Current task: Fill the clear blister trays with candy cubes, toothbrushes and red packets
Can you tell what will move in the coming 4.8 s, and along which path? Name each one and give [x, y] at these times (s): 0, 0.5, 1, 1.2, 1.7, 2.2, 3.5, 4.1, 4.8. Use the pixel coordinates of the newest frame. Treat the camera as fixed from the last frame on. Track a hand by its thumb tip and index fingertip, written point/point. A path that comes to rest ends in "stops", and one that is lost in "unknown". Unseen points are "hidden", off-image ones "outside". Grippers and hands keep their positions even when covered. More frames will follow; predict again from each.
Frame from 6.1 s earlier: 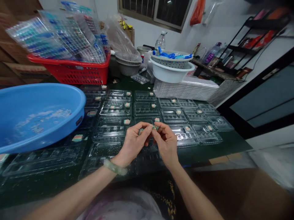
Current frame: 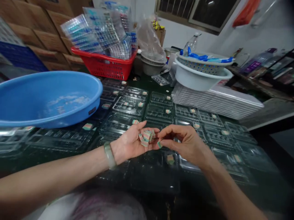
handful of pink-and-green candy pieces: [147, 137] [133, 139] [127, 141] [128, 143] [131, 141] [135, 142] [134, 142] [135, 143] [130, 145]
pink-and-green candy cube: [159, 144] [140, 142] hidden hidden hidden hidden hidden hidden hidden
left hand: [147, 123]/[159, 129] [132, 122]/[142, 129] [129, 125]/[133, 134] [131, 125]/[134, 136] [136, 126]/[134, 134] [137, 128]/[138, 133] [137, 129]/[133, 136] [138, 128]/[134, 135] [130, 123]/[141, 131]
right hand: [159, 144]/[158, 142] [145, 143]/[140, 143] [126, 151]/[122, 142] [127, 158]/[122, 143] [135, 146]/[127, 142] [143, 140]/[137, 137] [138, 148]/[128, 147] [140, 142]/[135, 141] [133, 147]/[131, 144]

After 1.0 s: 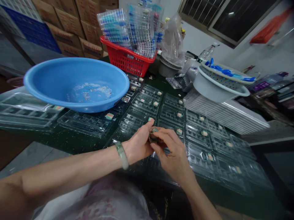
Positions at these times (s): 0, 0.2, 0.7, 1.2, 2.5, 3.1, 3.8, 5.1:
handful of pink-and-green candy pieces: [153, 134] [155, 137] [157, 135] [159, 137] [157, 137] [158, 138] [157, 139] [164, 137]
left hand: [155, 121]/[161, 129] [157, 121]/[163, 132] [160, 123]/[162, 130] [161, 125]/[164, 130] [160, 125]/[158, 132] [160, 125]/[159, 131] [157, 119]/[169, 129] [168, 135]/[171, 132]
right hand: [155, 144]/[153, 135] [154, 150]/[152, 136] [161, 140]/[156, 135] [170, 137]/[164, 133] [163, 143]/[154, 140] [165, 138]/[160, 137] [159, 141]/[157, 138] [182, 144]/[180, 142]

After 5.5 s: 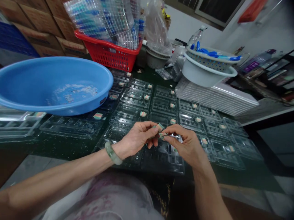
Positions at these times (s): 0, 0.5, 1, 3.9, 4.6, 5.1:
handful of pink-and-green candy pieces: [158, 128] [157, 133] [167, 133] [177, 123] [162, 133] [147, 133]
pink-and-green candy cube: [163, 134] [164, 137] [171, 134] [244, 122] hidden hidden
left hand: [161, 128]/[162, 133] [166, 134]/[166, 141] [172, 130]/[170, 137] [175, 118]/[180, 122] [164, 120]/[170, 125] [149, 119]/[156, 125]
right hand: [165, 136]/[162, 135] [167, 137]/[165, 136] [175, 136]/[175, 138] [242, 116]/[246, 114] [170, 134]/[169, 133] [157, 133]/[154, 133]

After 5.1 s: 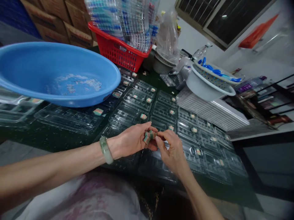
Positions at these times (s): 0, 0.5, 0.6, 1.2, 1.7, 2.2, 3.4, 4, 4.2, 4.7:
handful of pink-and-green candy pieces: [148, 137] [143, 138] [143, 137] [143, 138] [142, 144] [144, 137] [152, 141] [153, 143] [155, 146] [172, 152]
left hand: [151, 123]/[158, 131] [146, 120]/[155, 130] [145, 120]/[155, 131] [145, 119]/[153, 131] [148, 122]/[157, 141] [144, 119]/[154, 131] [151, 122]/[161, 136] [155, 125]/[163, 139] [157, 125]/[164, 139] [185, 138]/[186, 153]
right hand: [157, 138]/[155, 138] [148, 142]/[145, 144] [147, 143]/[143, 142] [147, 148]/[148, 150] [147, 145]/[144, 143] [153, 147]/[152, 147] [156, 149]/[153, 149] [157, 149]/[153, 144] [158, 150]/[155, 146] [171, 154]/[171, 151]

